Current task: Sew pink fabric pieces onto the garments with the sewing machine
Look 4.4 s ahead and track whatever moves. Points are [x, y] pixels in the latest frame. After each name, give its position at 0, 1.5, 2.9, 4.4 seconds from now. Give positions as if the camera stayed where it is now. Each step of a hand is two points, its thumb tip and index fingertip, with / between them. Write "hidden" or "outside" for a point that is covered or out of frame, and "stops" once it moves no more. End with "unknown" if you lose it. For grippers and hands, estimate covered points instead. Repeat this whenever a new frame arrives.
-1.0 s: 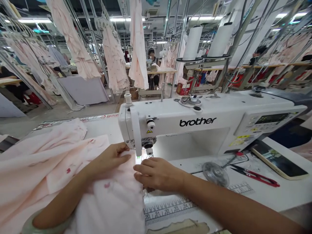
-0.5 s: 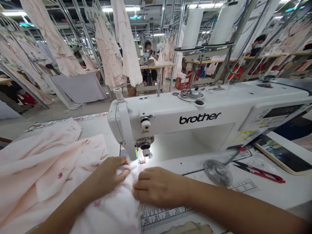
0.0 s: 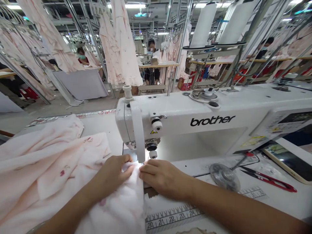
pink printed garment: [63, 175] [68, 175] [75, 179] [70, 178]
left hand: [132, 165]/[130, 171] [130, 157]/[126, 160] [126, 198]/[143, 187] [127, 168]/[125, 172]
right hand: [141, 184]/[141, 179] [145, 172]/[142, 167] [145, 217]/[149, 220] [138, 201]/[147, 190]

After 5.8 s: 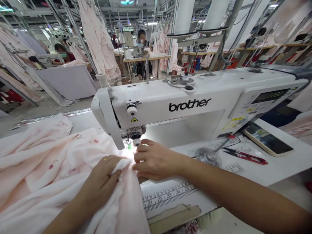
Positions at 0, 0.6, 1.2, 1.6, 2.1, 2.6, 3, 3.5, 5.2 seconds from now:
pink printed garment: [58, 172] [64, 172] [57, 172] [69, 171] [55, 176] [49, 182] [34, 206] [20, 202] outside
left hand: [121, 167]/[128, 163] [123, 176]/[136, 171] [123, 160]/[127, 166] [129, 164]/[131, 173] [120, 169]/[134, 164] [121, 159]/[132, 155] [113, 212]/[112, 179] [87, 183]/[104, 161] unknown
right hand: [137, 175]/[135, 169] [139, 189]/[142, 190] [139, 176]/[140, 179] [142, 181]/[143, 182] [136, 161]/[137, 158] [136, 158]/[136, 152] outside outside outside

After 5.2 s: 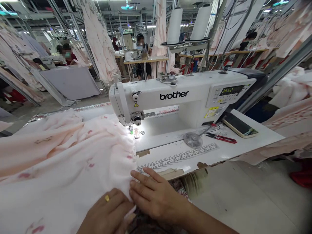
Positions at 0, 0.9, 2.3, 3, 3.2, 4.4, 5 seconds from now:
pink printed garment: [68, 169] [81, 149] [87, 144] [80, 145] [79, 142] [69, 145] [81, 144]
right hand: [136, 198]/[132, 194] [147, 188]/[139, 190] [139, 163]/[143, 166] [136, 150]/[139, 154] [135, 147]/[136, 150] [136, 139]/[132, 139] [135, 139]/[135, 140]

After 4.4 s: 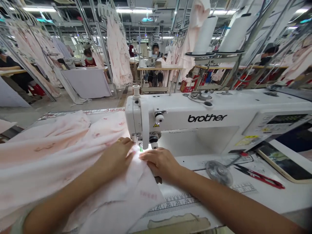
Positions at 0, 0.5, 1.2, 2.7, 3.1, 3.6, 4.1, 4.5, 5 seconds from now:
pink printed garment: [68, 162] [82, 163] [91, 158] [76, 158] [77, 157] [82, 156] [86, 158] [87, 158] [84, 155]
left hand: [132, 153]/[135, 150] [134, 158]/[132, 165] [142, 157]/[133, 161] [137, 161]/[145, 162] [135, 158]/[144, 157] [122, 163]/[128, 160] [131, 160]/[125, 158] [122, 166]/[138, 161] [139, 173]/[146, 166]
right hand: [146, 160]/[141, 159] [145, 159]/[144, 160] [151, 166]/[150, 166] [147, 160]/[146, 157] [148, 161]/[149, 158] [151, 181]/[147, 178] [150, 180]/[149, 177] [149, 188]/[141, 166] [151, 169]/[150, 163]

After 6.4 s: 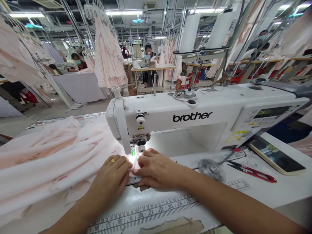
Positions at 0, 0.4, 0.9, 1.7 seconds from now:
pink printed garment: [58, 162] [52, 164] [55, 164] [50, 163]
left hand: [127, 169]/[131, 172] [128, 167]/[134, 169] [131, 167]/[134, 172] [124, 163]/[134, 158]
right hand: [138, 186]/[135, 176] [139, 183]/[138, 174] [140, 182]/[138, 177] [139, 172]/[137, 160]

